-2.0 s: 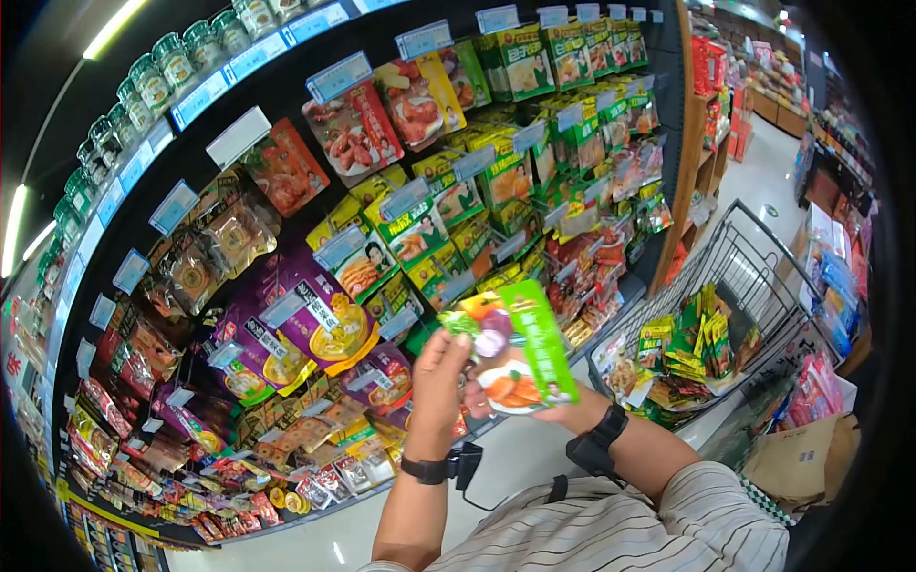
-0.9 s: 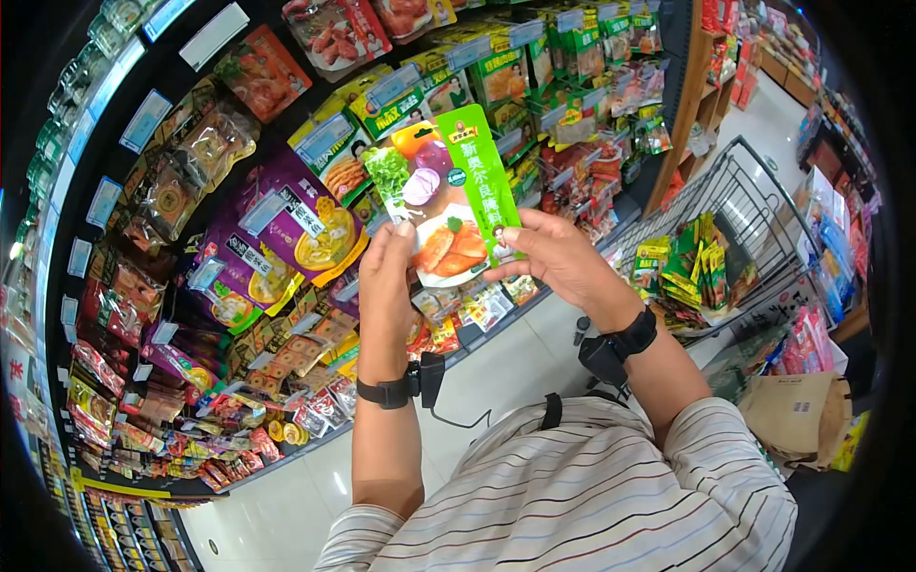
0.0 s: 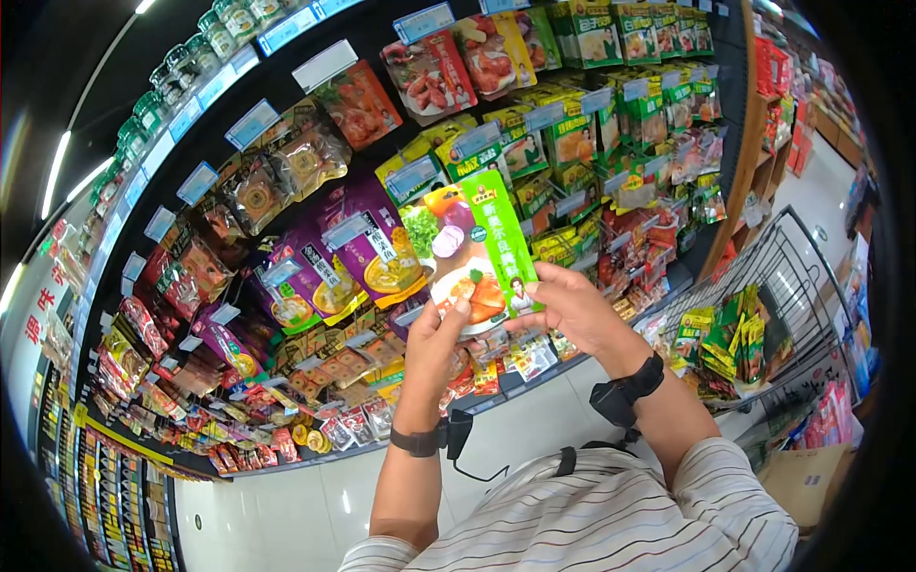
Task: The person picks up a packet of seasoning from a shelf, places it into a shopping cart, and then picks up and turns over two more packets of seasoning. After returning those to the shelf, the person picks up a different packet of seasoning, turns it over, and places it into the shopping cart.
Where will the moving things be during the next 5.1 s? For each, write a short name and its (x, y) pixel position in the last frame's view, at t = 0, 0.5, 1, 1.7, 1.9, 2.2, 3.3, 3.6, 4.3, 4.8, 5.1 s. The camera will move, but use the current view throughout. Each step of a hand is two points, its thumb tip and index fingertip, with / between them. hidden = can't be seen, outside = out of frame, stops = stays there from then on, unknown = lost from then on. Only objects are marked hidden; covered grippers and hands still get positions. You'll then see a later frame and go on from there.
green seasoning packet: (471, 252) (527, 222) (645, 193) (622, 185) (597, 173) (574, 167) (575, 109) (587, 105) (603, 95) (616, 90) (613, 87)
left hand: (463, 301)/(470, 289) (518, 276)/(517, 265) (620, 241)/(618, 253) (599, 233)/(600, 243) (572, 221)/(574, 232) (547, 214)/(551, 224) (565, 148)/(566, 158) (579, 141)/(579, 150) (597, 126)/(596, 135) stops
right hand: (530, 283)/(508, 274) (586, 264)/(560, 253) (686, 228)/(666, 219) (665, 219)/(646, 211) (641, 209)/(623, 201) (617, 203)/(601, 194) (617, 136)/(602, 132) (626, 128)/(612, 126) (639, 118)/(627, 117) (649, 114)/(639, 111) (648, 110)/(637, 108)

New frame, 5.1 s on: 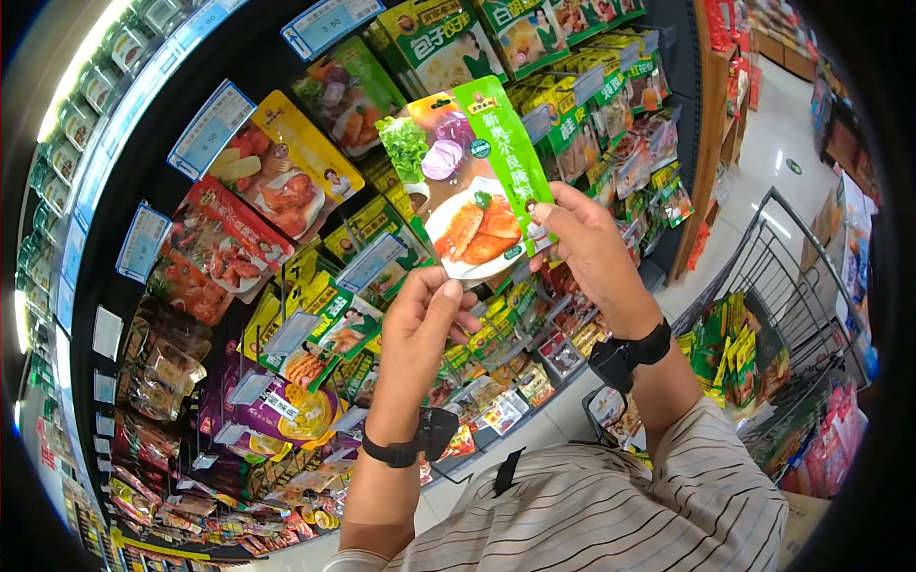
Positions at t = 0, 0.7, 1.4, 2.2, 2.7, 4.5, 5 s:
green seasoning packet: (465, 180) (454, 168) (382, 154) (348, 145) (362, 95) (345, 112) (372, 114)
blue price tag: (332, 21) (332, 21) (332, 21) (330, 3) (326, 1) (359, 11) hidden
left hand: (450, 283)/(458, 278) (432, 248)/(438, 238) (369, 198)/(379, 185) (337, 192)/(348, 178) (353, 134)/(363, 127) (332, 374)/(322, 339) (318, 439)/(318, 415)
right hand: (542, 206)/(521, 201) (530, 186)/(511, 187) (467, 168)/(451, 172) outside outside (360, 105)/(357, 85) (360, 112)/(363, 85)

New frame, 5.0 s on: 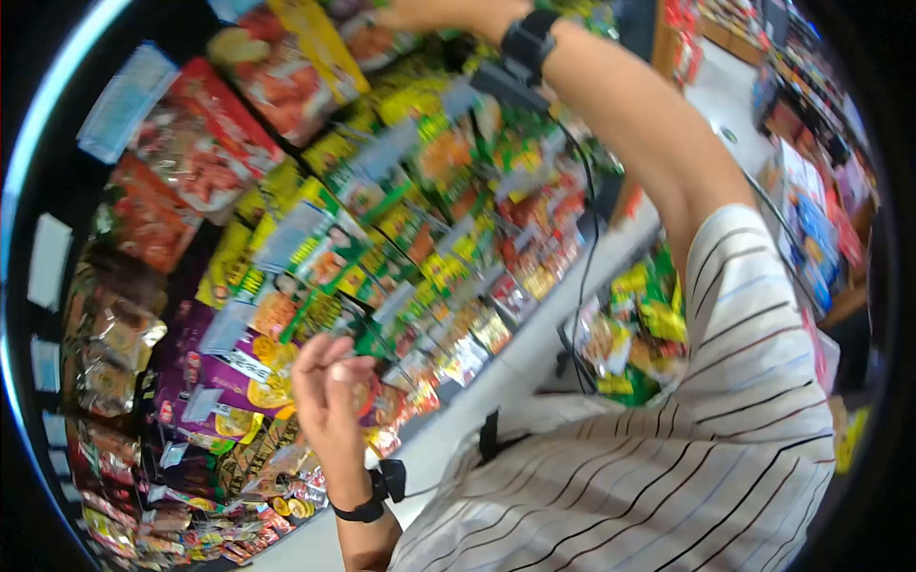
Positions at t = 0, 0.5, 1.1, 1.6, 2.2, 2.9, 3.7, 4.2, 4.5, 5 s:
green seasoning packet: (369, 31) (355, 8) outside stops
yellow seasoning packet: hidden (728, 305) (728, 305) (728, 305) (732, 299) (731, 297) (713, 274) (567, 357) (506, 388) (449, 386)
left hand: (335, 365)/(326, 337) (416, 396)/(423, 383) (484, 428)/(488, 421) (577, 421)/(572, 415) (637, 393)/(626, 394) (636, 386)/(625, 389) (605, 379)/(595, 371) (526, 413)/(524, 390) (467, 439)/(473, 423) (417, 451)/(425, 435)
right hand: (361, 26)/(362, 5) (625, 171)/(608, 131) (751, 315)/(745, 303) (776, 286)/(768, 280) (743, 294)/(741, 294) (735, 295)/(730, 296) (753, 266)/(739, 266) (652, 321)/(623, 324) (590, 342)/(559, 342) (542, 379)/(516, 369)

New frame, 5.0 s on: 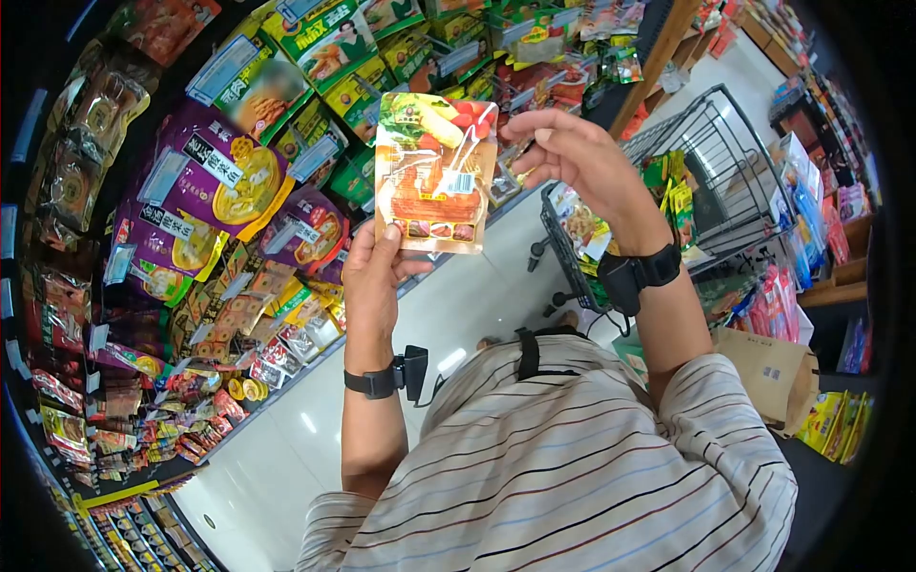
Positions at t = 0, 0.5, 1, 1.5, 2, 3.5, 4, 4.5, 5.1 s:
yellow seasoning packet: (435, 173) (451, 175) (457, 154) (460, 164) (453, 169) (364, 189) (372, 114) (406, 58) (459, 22)
left hand: (391, 228)/(402, 216) (405, 224)/(414, 218) (481, 241)/(479, 208) (433, 225)/(430, 205) (405, 222)/(415, 218) (340, 250)/(348, 222) (353, 172)/(367, 168) (401, 99)/(408, 96) (459, 22)/(455, 18)
right hand: (545, 130)/(517, 126) (545, 147)/(514, 139) (513, 163)/(478, 153) (508, 175)/(486, 168) (507, 176)/(484, 169) (433, 182)/(425, 197) (454, 105)/(435, 117) (485, 50)/(473, 62) (536, 17)/(514, 25)

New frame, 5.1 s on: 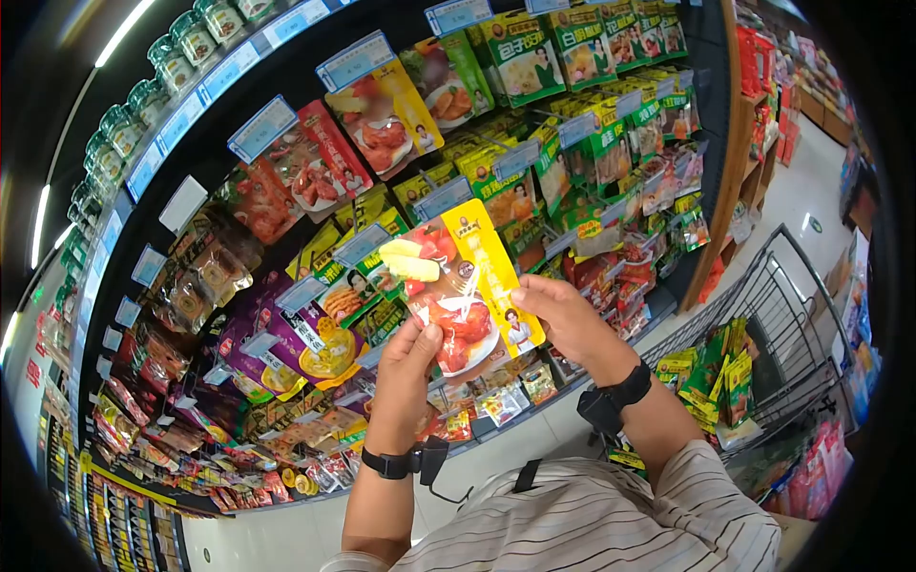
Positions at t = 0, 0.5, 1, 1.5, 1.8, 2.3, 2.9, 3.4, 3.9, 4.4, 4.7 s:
yellow seasoning packet: (462, 292) (466, 260) (450, 252) (414, 213) (389, 203) (382, 192) (333, 256) (338, 256) (341, 253) (381, 200) (399, 192)
left hand: (435, 324)/(446, 304) (436, 306)/(445, 308) (426, 302)/(435, 306) (397, 261)/(403, 258) (371, 249)/(380, 249) (366, 239)/(381, 236) (367, 266)/(404, 248) (384, 303)/(411, 244) (384, 282)/(416, 244) (374, 222)/(394, 223) (359, 218)/(375, 225)
right hand: (516, 292)/(501, 298) (518, 262)/(505, 268) (503, 254)/(492, 263) (478, 213)/(461, 220) (469, 174)/(450, 185) (424, 193)/(404, 201) (402, 358)/(371, 326) (412, 358)/(385, 336) (411, 353)/(390, 332) (391, 277)/(384, 218) (423, 206)/(401, 192)

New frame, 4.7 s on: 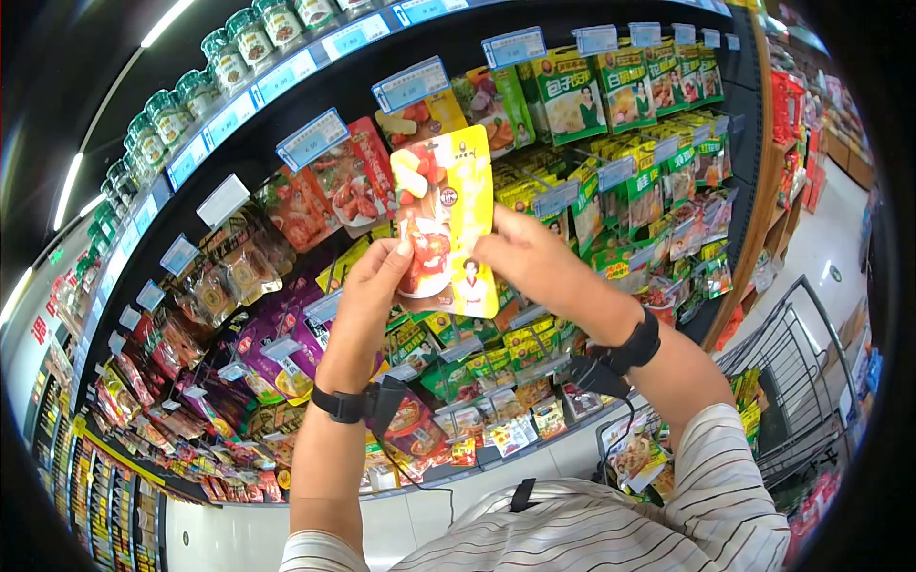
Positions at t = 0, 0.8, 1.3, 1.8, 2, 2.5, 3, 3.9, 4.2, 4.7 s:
yellow seasoning packet: (445, 222) (419, 205) (422, 186) (435, 154) (441, 152) (440, 158) (430, 154) (439, 144) stops
left hand: (402, 242)/(417, 250) (381, 201)/(390, 216) (392, 182)/(397, 199) (404, 140)/(410, 157) (408, 140)/(416, 155) (405, 143)/(410, 163) (412, 150)/(411, 165) (470, 480)/(477, 481) (467, 503)/(471, 506) (494, 509)/(498, 512)
right hand: (468, 239)/(447, 222) (457, 81)/(438, 78) (446, 43)/(426, 53) (446, 42)/(428, 54) (446, 44)/(429, 57) (447, 51)/(430, 64) (455, 65)/(438, 74) (549, 450)/(540, 450) (546, 524)/(541, 522) (587, 526)/(579, 527)

